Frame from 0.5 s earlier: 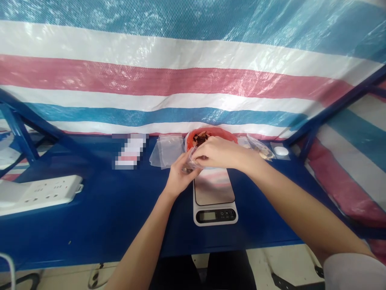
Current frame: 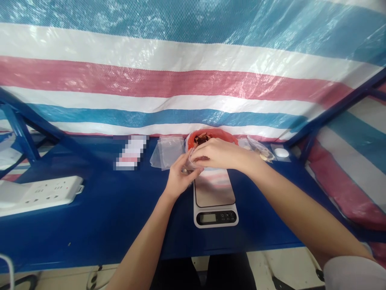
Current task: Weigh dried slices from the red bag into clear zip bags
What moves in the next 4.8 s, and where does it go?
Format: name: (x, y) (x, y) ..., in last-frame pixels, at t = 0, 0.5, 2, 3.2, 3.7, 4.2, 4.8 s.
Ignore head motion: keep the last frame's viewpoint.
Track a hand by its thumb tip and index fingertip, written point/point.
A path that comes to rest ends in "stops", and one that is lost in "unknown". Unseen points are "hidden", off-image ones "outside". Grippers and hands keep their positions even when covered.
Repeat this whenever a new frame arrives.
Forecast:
clear zip bag with dried slices: (191, 164) (193, 164) (190, 161) (192, 165) (203, 166) (218, 174) (220, 179)
left hand: (202, 169)/(197, 150) (202, 168)/(194, 148) (195, 165)/(188, 147) (200, 167)/(197, 151) (207, 170)/(204, 154) (219, 176)/(218, 156) (210, 185)/(209, 167)

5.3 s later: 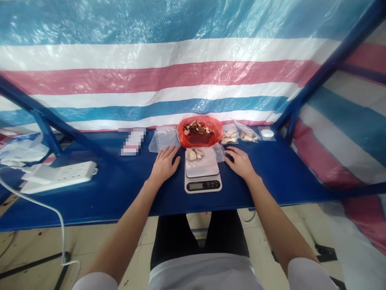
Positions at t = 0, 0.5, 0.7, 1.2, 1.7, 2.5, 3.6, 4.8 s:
left hand: (179, 157)/(179, 148) (180, 159)/(179, 149) (180, 159)/(180, 149) (180, 159)/(178, 149) (179, 156)/(177, 145) (198, 156)/(202, 150) (196, 135)/(196, 138) (189, 136)/(187, 138)

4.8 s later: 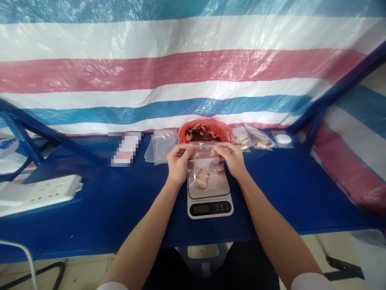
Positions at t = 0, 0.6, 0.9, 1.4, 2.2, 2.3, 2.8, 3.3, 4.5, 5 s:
clear zip bag with dried slices: (204, 168) (203, 169) (204, 170) (205, 173) (205, 172) (205, 172) (205, 173) (208, 172) stops
left hand: (193, 147)/(191, 148) (196, 149)/(195, 150) (198, 151)/(196, 152) (202, 154)/(201, 152) (202, 153)/(201, 153) (202, 153)/(201, 154) (202, 154)/(201, 153) (206, 154)/(204, 153) (202, 154)/(201, 156) (203, 154)/(202, 157)
right hand: (214, 146)/(214, 147) (214, 148)/(215, 153) (212, 149)/(213, 149) (211, 151)/(213, 154) (213, 150)/(214, 154) (212, 150)/(212, 154) (213, 151)/(214, 156) (214, 151)/(215, 152) (210, 153)/(210, 152) (209, 155)/(210, 154)

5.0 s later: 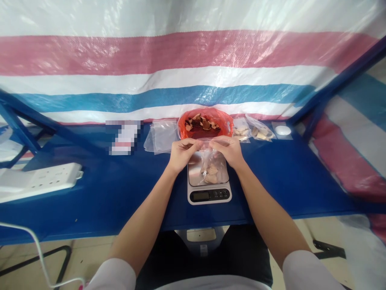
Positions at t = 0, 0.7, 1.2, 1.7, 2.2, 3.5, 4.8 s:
clear zip bag with dried slices: (209, 163) (207, 162) (207, 161) (207, 161) (209, 163) (250, 121) (239, 125)
left hand: (203, 143)/(202, 146) (201, 144)/(199, 145) (199, 141)/(198, 143) (203, 142)/(201, 143) (206, 145)/(204, 144) (246, 113)/(248, 106) (241, 147)/(242, 139)
right hand: (209, 144)/(210, 143) (214, 141)/(213, 145) (217, 140)/(216, 146) (213, 141)/(213, 145) (211, 143)/(211, 145) (255, 120)/(250, 123) (238, 126)/(234, 124)

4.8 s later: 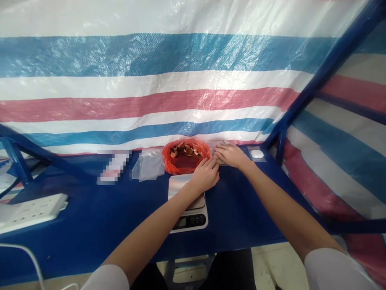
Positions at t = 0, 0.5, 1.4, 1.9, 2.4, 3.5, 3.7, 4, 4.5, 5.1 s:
empty clear zip bag: hidden hidden (148, 162) (148, 163) (153, 162) (182, 173) (182, 180) (183, 185) (182, 197) (178, 199)
left hand: (218, 173)/(220, 165) (196, 181)/(200, 174) (159, 179)/(161, 172) (165, 161)/(165, 154) (154, 158)/(157, 160) (167, 178)/(170, 177) (169, 180)/(171, 179) (159, 178)/(160, 174) (184, 180)/(182, 187) (179, 183)/(179, 186)
right hand: (216, 154)/(214, 152) (217, 169)/(213, 164) (210, 183)/(207, 177) (210, 183)/(207, 177) (210, 183)/(207, 177) (198, 169)/(198, 164) (195, 172)/(197, 168) (194, 173)/(194, 170) (182, 184)/(182, 180) (179, 191)/(178, 183)

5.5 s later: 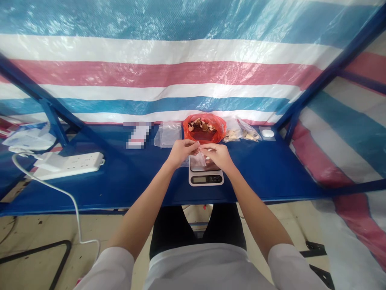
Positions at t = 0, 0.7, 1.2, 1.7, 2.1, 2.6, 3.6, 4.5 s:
left hand: (203, 144)/(200, 148) (204, 146)/(201, 150) (202, 146)/(199, 152) (197, 148)/(194, 152) (195, 147)/(194, 150) (200, 144)/(196, 150) (198, 146)/(196, 151) (201, 147)/(197, 152)

